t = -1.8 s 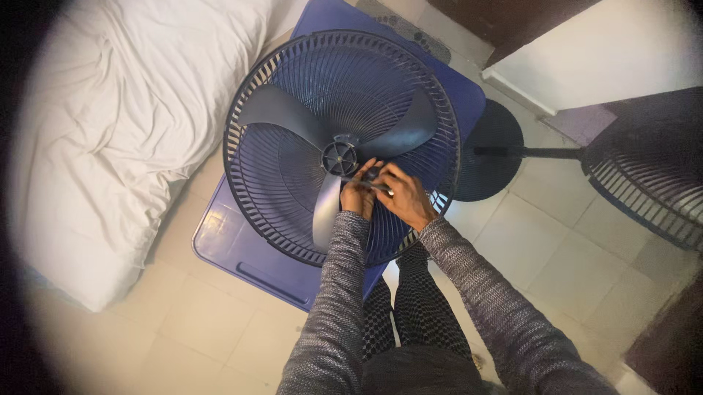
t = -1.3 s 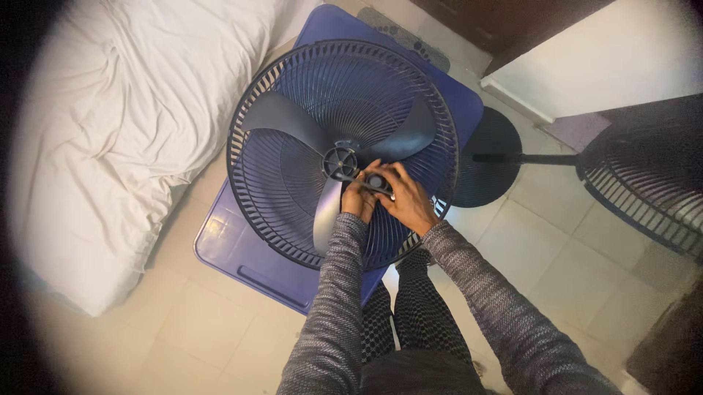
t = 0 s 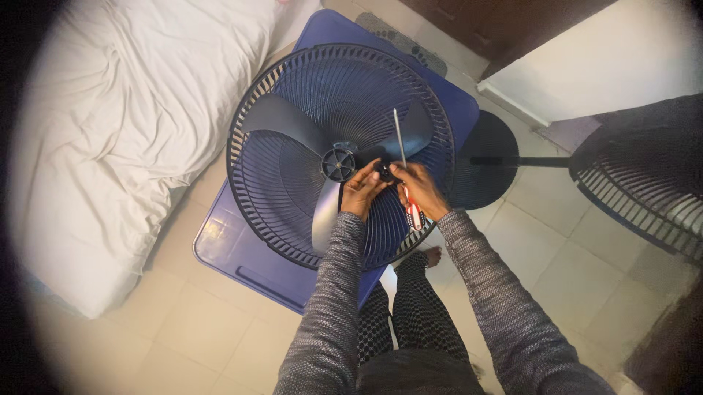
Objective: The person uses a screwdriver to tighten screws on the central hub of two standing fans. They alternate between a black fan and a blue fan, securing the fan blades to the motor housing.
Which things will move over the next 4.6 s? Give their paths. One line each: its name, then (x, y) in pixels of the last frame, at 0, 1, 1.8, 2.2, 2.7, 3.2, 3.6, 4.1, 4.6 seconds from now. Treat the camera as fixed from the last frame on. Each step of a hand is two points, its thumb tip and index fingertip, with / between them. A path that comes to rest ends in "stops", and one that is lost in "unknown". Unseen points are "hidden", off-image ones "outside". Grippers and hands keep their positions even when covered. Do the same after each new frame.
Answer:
screwdriver with red and white flag-pattern handle: (405, 178) (414, 174) (398, 185) (408, 179) (412, 181) (411, 182) (424, 174) (533, 193) (674, 289)
round black fan blade cap: (386, 171) (397, 169) (379, 177) (392, 176) (392, 187) (377, 201) stops
small metal screw: hidden hidden hidden hidden hidden hidden (389, 172) (500, 170) (636, 238)
left hand: (377, 175)/(378, 163) (385, 174)/(383, 167) (359, 162)/(386, 158) (364, 179)/(375, 165) (370, 188)/(377, 179) (365, 183)/(370, 175) (366, 153)/(388, 134) (503, 149)/(534, 122) (618, 223)/(608, 231)
right hand: (394, 166)/(387, 174) (411, 165)/(399, 175) (381, 183)/(390, 172) (405, 170)/(396, 177) (404, 173)/(402, 177) (400, 178)/(396, 179) (398, 172)/(398, 167) (505, 177)/(511, 175) (662, 263)/(658, 257)

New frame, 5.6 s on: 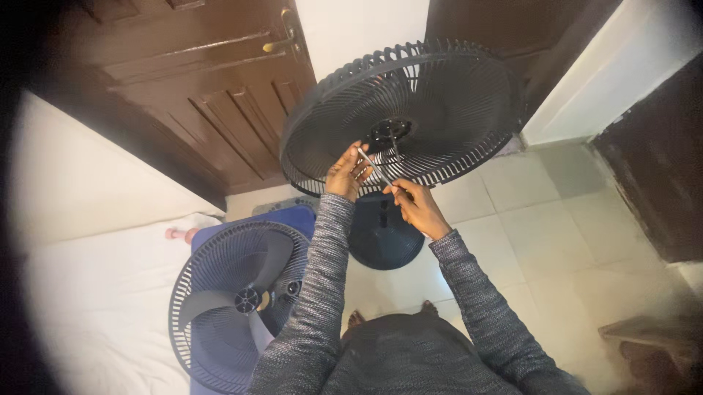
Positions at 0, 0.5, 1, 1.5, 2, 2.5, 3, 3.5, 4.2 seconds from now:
screwdriver with red and white flag-pattern handle: (393, 187) (398, 191) (425, 195) (430, 203) (417, 195) (417, 202) (421, 202) (418, 199) (416, 195)
small metal screw: (359, 148) (363, 154) (384, 157) (390, 165) (382, 153) (392, 150) (392, 144) (392, 139) hidden
left hand: (352, 151)/(360, 145) (358, 153)/(366, 148) (380, 157)/(387, 154) (386, 164)/(391, 161) (377, 154)/(385, 151) (389, 148)/(396, 148) (403, 146)/(408, 145) (395, 146)/(397, 140) (395, 145)/(401, 143)
right hand: (393, 188)/(386, 195) (399, 193)/(396, 192) (428, 197)/(421, 200) (431, 205)/(424, 208) (418, 199)/(413, 200) (418, 204)/(409, 206) (420, 194)/(414, 198) (418, 190)/(412, 193) (417, 189)/(415, 187)

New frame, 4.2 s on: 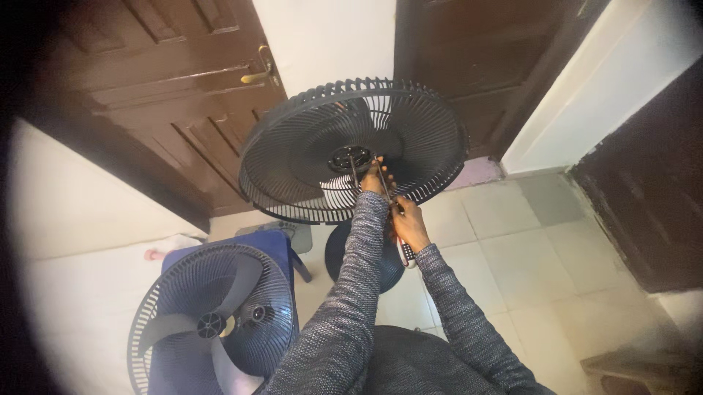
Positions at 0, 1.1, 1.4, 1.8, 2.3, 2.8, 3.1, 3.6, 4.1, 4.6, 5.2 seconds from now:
screwdriver with red and white flag-pattern handle: (392, 208) (392, 198) (388, 194) (391, 189) stops
left hand: (375, 161)/(381, 160) (380, 171)/(390, 170) (381, 166)/(389, 164) (386, 163)/(394, 163) (388, 171)/(388, 170) (386, 176)/(390, 175) (390, 173)/(387, 175) (390, 176)/(396, 177) (388, 178)/(393, 175) stops
right hand: (393, 202)/(391, 201) (388, 184)/(390, 188) (384, 220)/(395, 198) (392, 204)/(402, 201) (400, 201)/(394, 204) (403, 199)/(389, 206) (403, 198)/(393, 207) (401, 197)/(387, 205) stops

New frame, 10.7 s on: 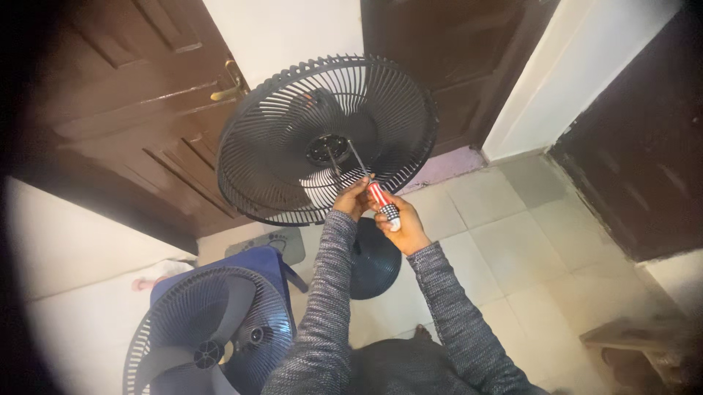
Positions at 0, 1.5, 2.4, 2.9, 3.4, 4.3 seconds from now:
screwdriver with red and white flag-pattern handle: (371, 183) (373, 202) (320, 222) (254, 296) (266, 306) (277, 260)
round black fan blade cap: (258, 335) (258, 335) (258, 335) (258, 335) (258, 335) (258, 274)
left hand: (363, 183)/(371, 178) (371, 191)/(377, 185) (288, 204)/(293, 196) (223, 297)/(229, 288) (261, 329)/(249, 334) (267, 272)/(262, 268)
right hand: (387, 191)/(373, 195) (374, 223)/(372, 226) (323, 238)/(330, 235) (252, 310)/(262, 306) (264, 318)/(262, 308) (265, 273)/(270, 270)

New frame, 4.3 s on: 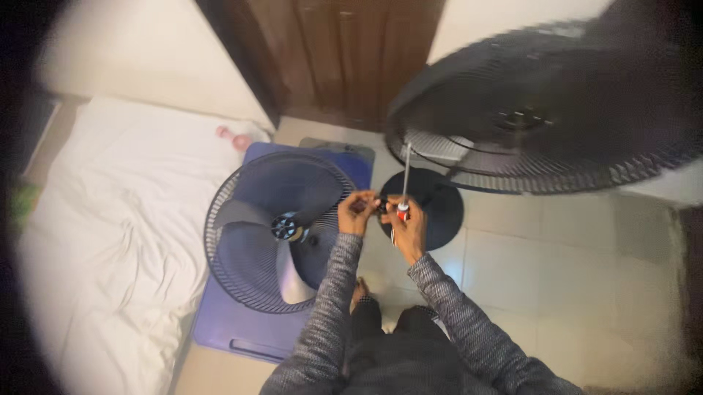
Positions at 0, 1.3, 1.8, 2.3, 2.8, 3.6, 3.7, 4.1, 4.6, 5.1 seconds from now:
screwdriver with red and white flag-pattern handle: (404, 201) (565, 197) (555, 193) (558, 193) (554, 193) (542, 189) stops
round black fan blade cap: (382, 205) (530, 201) (524, 203) (527, 203) (524, 207) (517, 204) (518, 205) (519, 204) (515, 202) hidden
left hand: (377, 203)/(374, 196) (513, 193)/(519, 186) (506, 198)/(508, 189) (508, 200)/(517, 184) (508, 204)/(516, 188) (499, 198)/(504, 186) (499, 200)/(504, 187) (500, 202)/(507, 187) (497, 204)/(497, 189) (488, 173)/(506, 171)
right hand: (388, 206)/(391, 206) (540, 198)/(539, 192) (530, 197)/(529, 194) (535, 196)/(534, 194) (532, 200)/(531, 195) (524, 198)/(524, 194) (525, 200)/(523, 196) (527, 198)/(525, 193) (526, 198)/(525, 193) (519, 197)/(526, 185)

